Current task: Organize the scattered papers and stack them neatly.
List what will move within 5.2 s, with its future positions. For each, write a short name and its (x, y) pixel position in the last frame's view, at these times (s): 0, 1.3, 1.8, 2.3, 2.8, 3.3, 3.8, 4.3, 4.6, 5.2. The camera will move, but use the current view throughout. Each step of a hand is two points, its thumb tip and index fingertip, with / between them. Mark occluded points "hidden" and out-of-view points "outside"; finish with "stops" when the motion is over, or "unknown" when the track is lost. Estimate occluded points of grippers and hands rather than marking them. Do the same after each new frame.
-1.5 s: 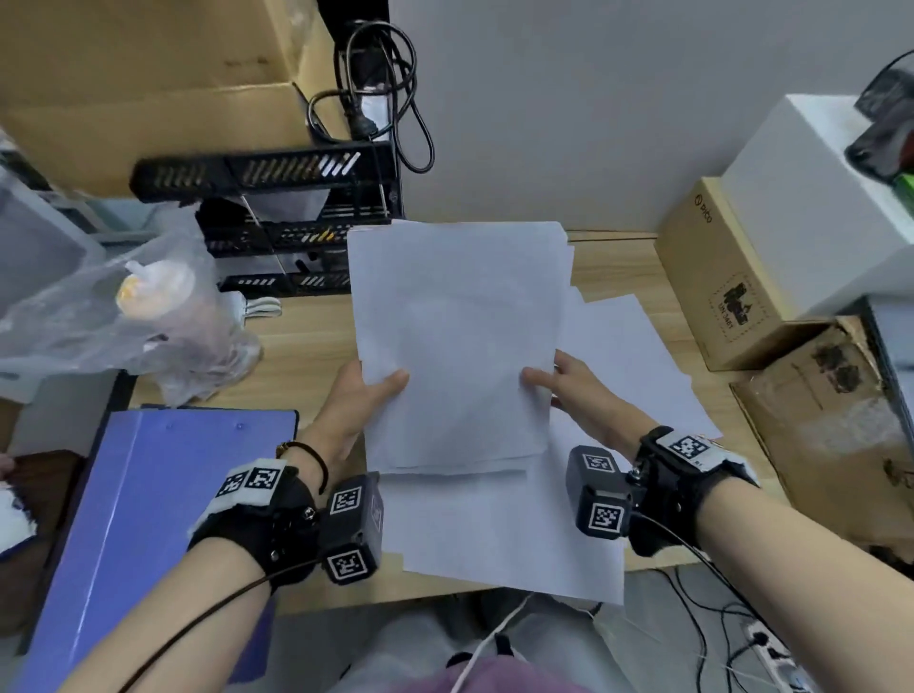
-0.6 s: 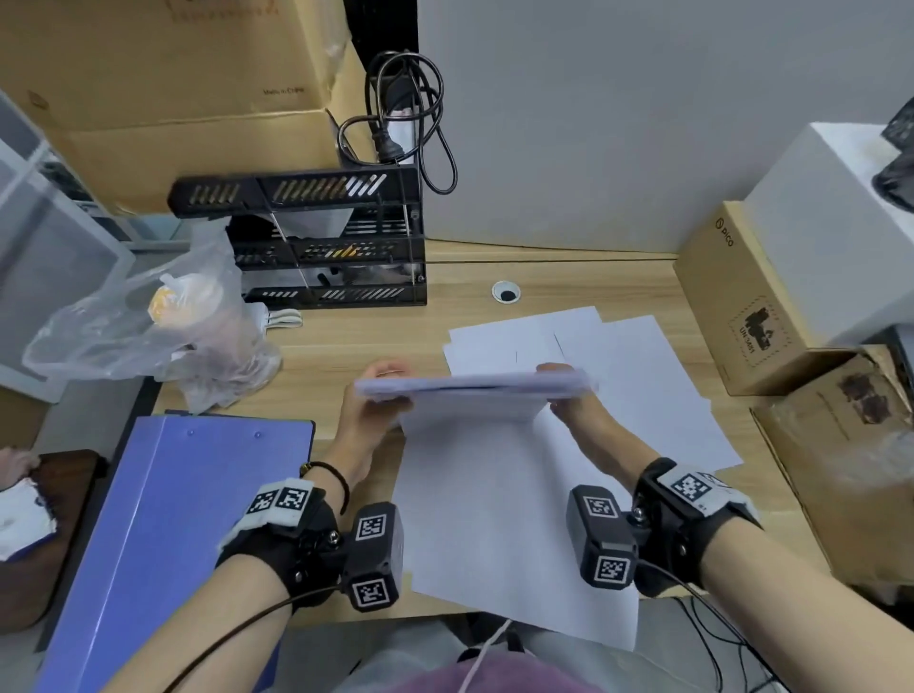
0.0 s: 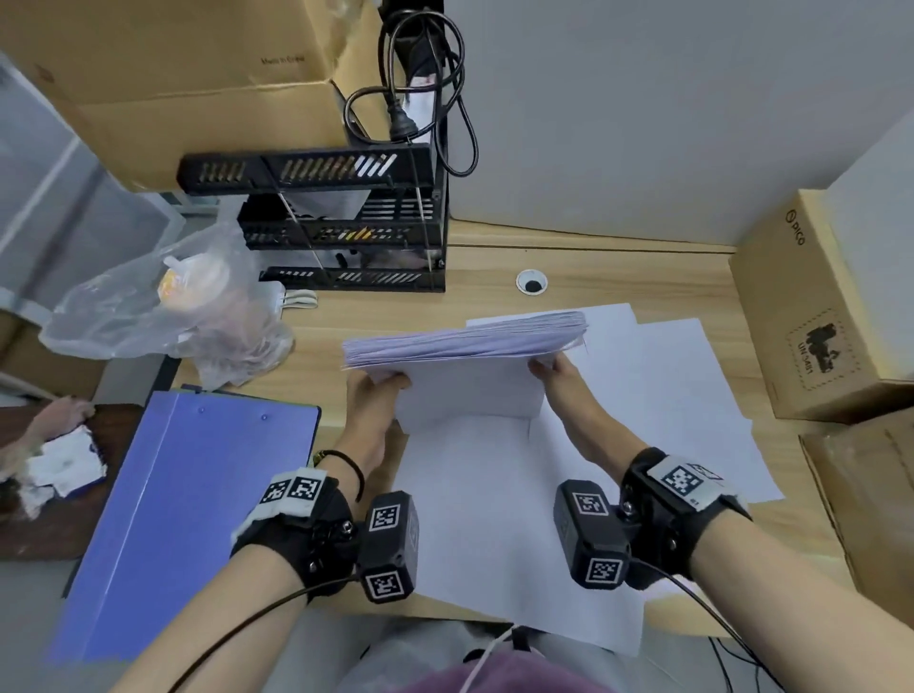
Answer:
stack of white paper: (467, 372) (481, 339) (455, 354) (460, 356) (399, 379) (377, 292) (414, 363) (409, 355) (390, 330) (380, 371)
left hand: (406, 380)/(409, 366) (422, 347)/(423, 332) (396, 336)/(395, 313) (384, 398)/(371, 373) (379, 343)/(392, 342) (314, 319)/(317, 294) (338, 362)/(335, 339) (321, 363)/(328, 343) (306, 341)/(315, 346) (306, 371)/(307, 344)
right hand: (536, 356)/(522, 336) (567, 306)/(553, 319) (522, 360)/(506, 368) (497, 350)/(484, 365) (370, 355)/(364, 358) (449, 323)/(443, 315) (467, 365)/(452, 352) (461, 366)/(446, 361) (449, 334)/(460, 361) (442, 375)/(432, 380)

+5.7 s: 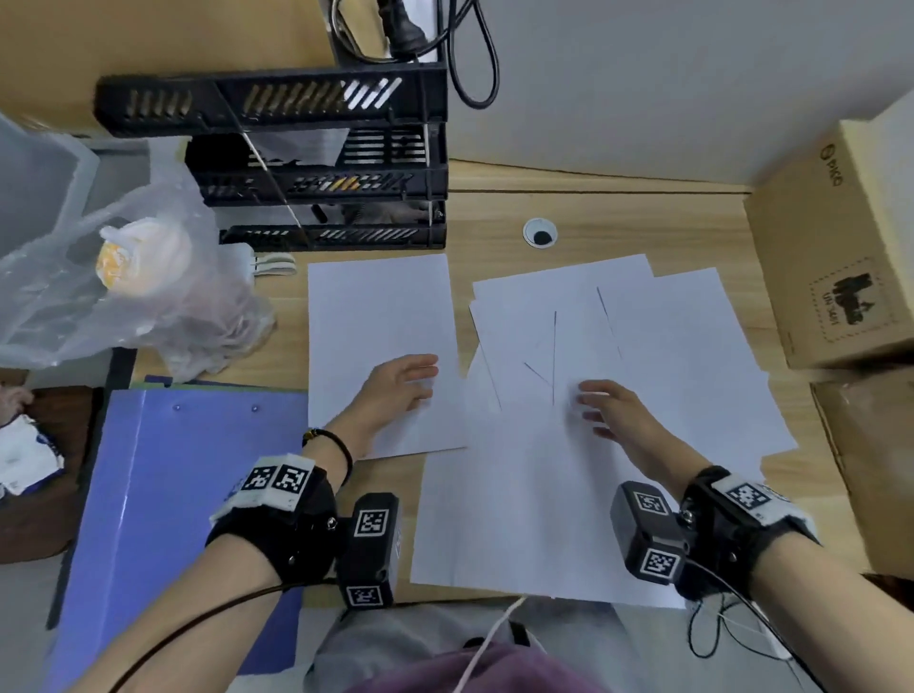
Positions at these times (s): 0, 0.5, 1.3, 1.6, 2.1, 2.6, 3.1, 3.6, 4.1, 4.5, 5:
bunch of loose white sheets: (578, 421) (584, 421) (596, 411) (603, 413) (626, 412) (659, 225) (525, 339) (503, 442) (497, 474) (490, 483) (489, 456)
left hand: (421, 388)/(436, 361) (501, 365)/(497, 341) (564, 353)/(516, 337) (571, 354)/(520, 338) (620, 344)/(600, 336) (608, 243)/(560, 237) (447, 380)/(429, 376) (414, 473)/(403, 452) (401, 510)/(393, 486) (357, 473)/(357, 466) (399, 477)/(389, 461)
right hand: (584, 396)/(575, 389) (697, 393)/(699, 380) (682, 361)/(691, 347) (691, 361)/(697, 344) (708, 378)/(699, 358) (707, 406)/(699, 390) (646, 411)/(636, 391) (649, 477)/(632, 468) (629, 460)/(608, 454) (602, 444)/(584, 445) (552, 367)/(545, 391)

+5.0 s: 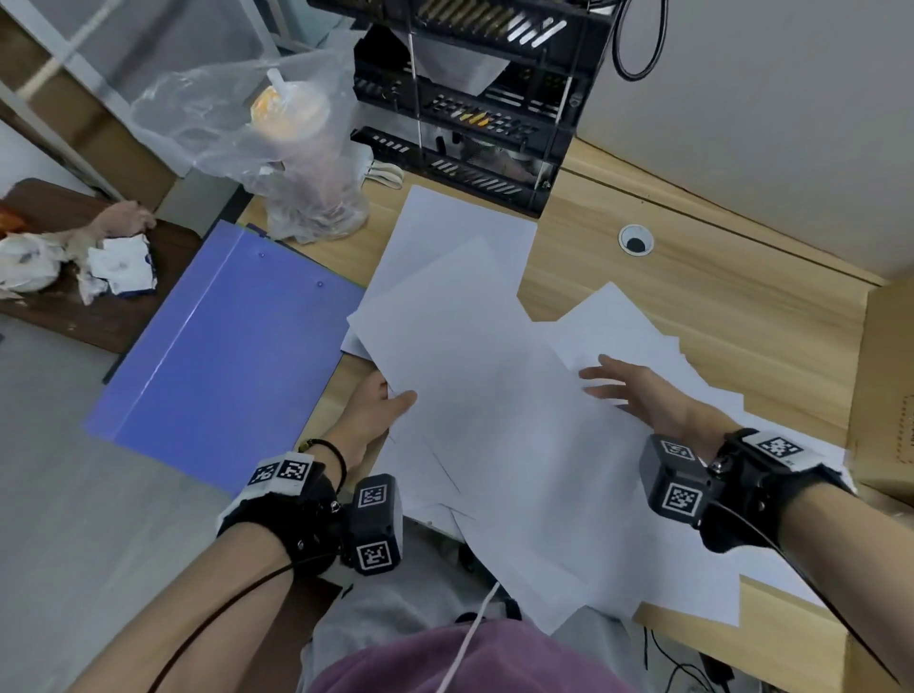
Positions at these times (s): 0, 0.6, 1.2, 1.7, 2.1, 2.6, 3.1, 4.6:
bunch of loose white sheets: (500, 421) (512, 423) (513, 458) (507, 452) (521, 449) (540, 381) (529, 335) (581, 453)
left hand: (415, 392)/(412, 376) (437, 435)/(432, 406) (423, 384)/(423, 366) (404, 388)/(423, 386) (404, 400)/(428, 399) (436, 409)/(443, 401) (465, 398)/(454, 389) (488, 407)/(485, 418)
right hand: (595, 357)/(579, 379) (604, 389)/(594, 396) (573, 424)/(562, 419) (544, 372)/(540, 358) (552, 345)/(546, 334) (617, 341)/(609, 344) (618, 317)/(605, 308) (664, 488)/(659, 486)

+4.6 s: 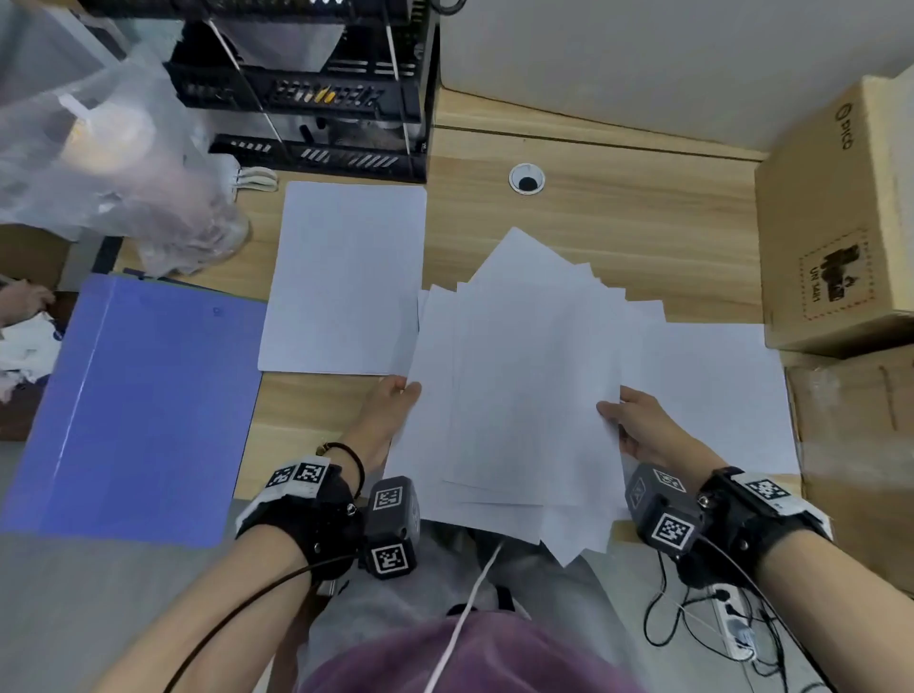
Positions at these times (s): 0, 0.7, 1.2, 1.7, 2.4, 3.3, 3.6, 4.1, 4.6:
bunch of loose white sheets: (517, 400) (602, 385) (553, 420) (524, 419) (549, 387) (522, 357) (508, 360) (507, 315) (568, 181)
left hand: (418, 383)/(417, 395) (430, 382)/(438, 358) (430, 379)/(413, 328) (433, 388)/(435, 361) (427, 333)/(437, 340) (427, 304)/(440, 318) (484, 301)/(478, 294) (467, 255)/(469, 238) (475, 241)/(473, 226)
right hand: (603, 409)/(596, 408) (665, 394)/(663, 385) (627, 407)/(614, 406) (575, 388)/(553, 378) (622, 357)/(603, 342) (595, 306)/(588, 320) (570, 315)/(555, 321) (568, 289)/(566, 292) (632, 226)/(633, 203)

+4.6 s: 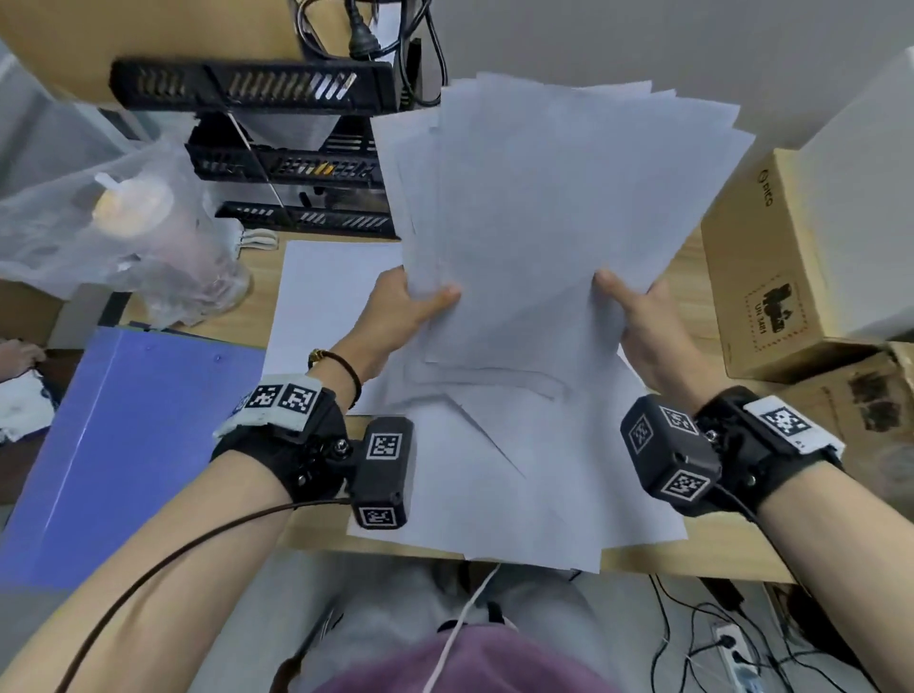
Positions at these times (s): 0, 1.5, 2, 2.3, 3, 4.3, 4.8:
bunch of loose white sheets: (536, 236) (583, 276) (564, 297) (560, 335) (554, 439) (572, 468) (607, 416)
left hand: (459, 287)/(457, 275) (540, 288)/(514, 261) (518, 315)/(497, 288) (411, 356)/(418, 343) (470, 433)/(462, 434) (473, 435)/(475, 425) (463, 392)/(456, 381)
right hand: (591, 271)/(592, 252) (625, 289)/(621, 270) (611, 306)/(604, 299) (620, 300)/(624, 316) (595, 390)/(576, 392) (577, 422)/(581, 415) (665, 367)/(662, 376)

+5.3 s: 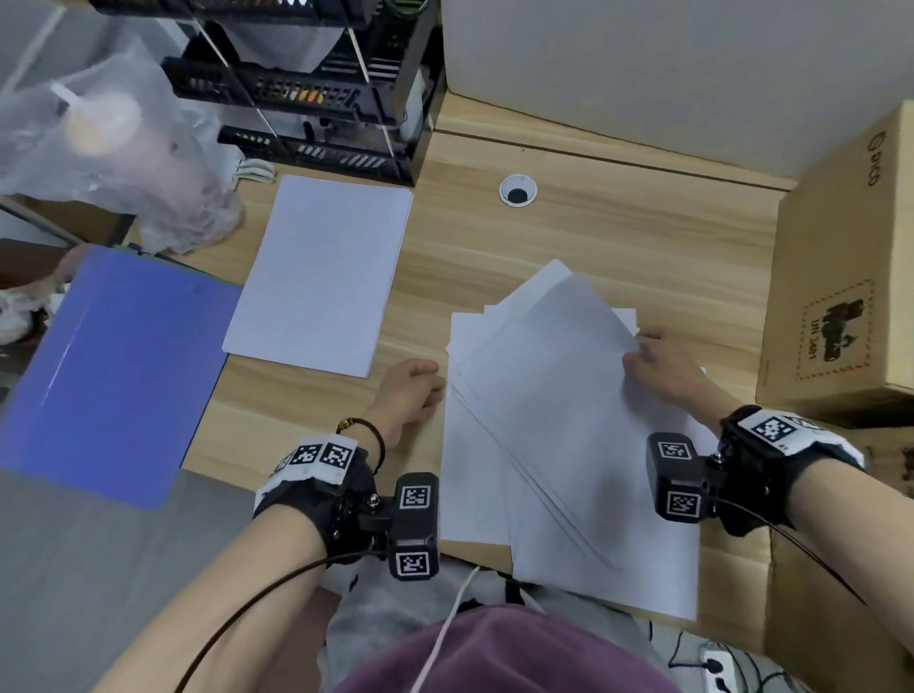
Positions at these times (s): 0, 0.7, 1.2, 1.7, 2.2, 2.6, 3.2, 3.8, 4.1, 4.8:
bunch of loose white sheets: (571, 421) (568, 425) (556, 444) (607, 456) (600, 490) (540, 491) (534, 461) (601, 190) (568, 247) (551, 276)
left hand: (438, 378)/(438, 366) (466, 378)/(465, 361) (456, 390)/(453, 367) (469, 375)/(476, 374) (458, 391)/(466, 392) (484, 423)/(491, 422) (501, 427)/(505, 386) (477, 213)/(471, 170) (466, 244)/(457, 206) (456, 260)/(481, 234)
right hand: (630, 354)/(647, 375) (606, 365)/(609, 364) (609, 391)/(601, 388) (692, 441)/(681, 437) (687, 487)/(673, 473) (620, 478)/(625, 491) (584, 482)/(593, 469) (665, 290)/(673, 286) (649, 317)/(648, 297) (622, 318)/(643, 278)

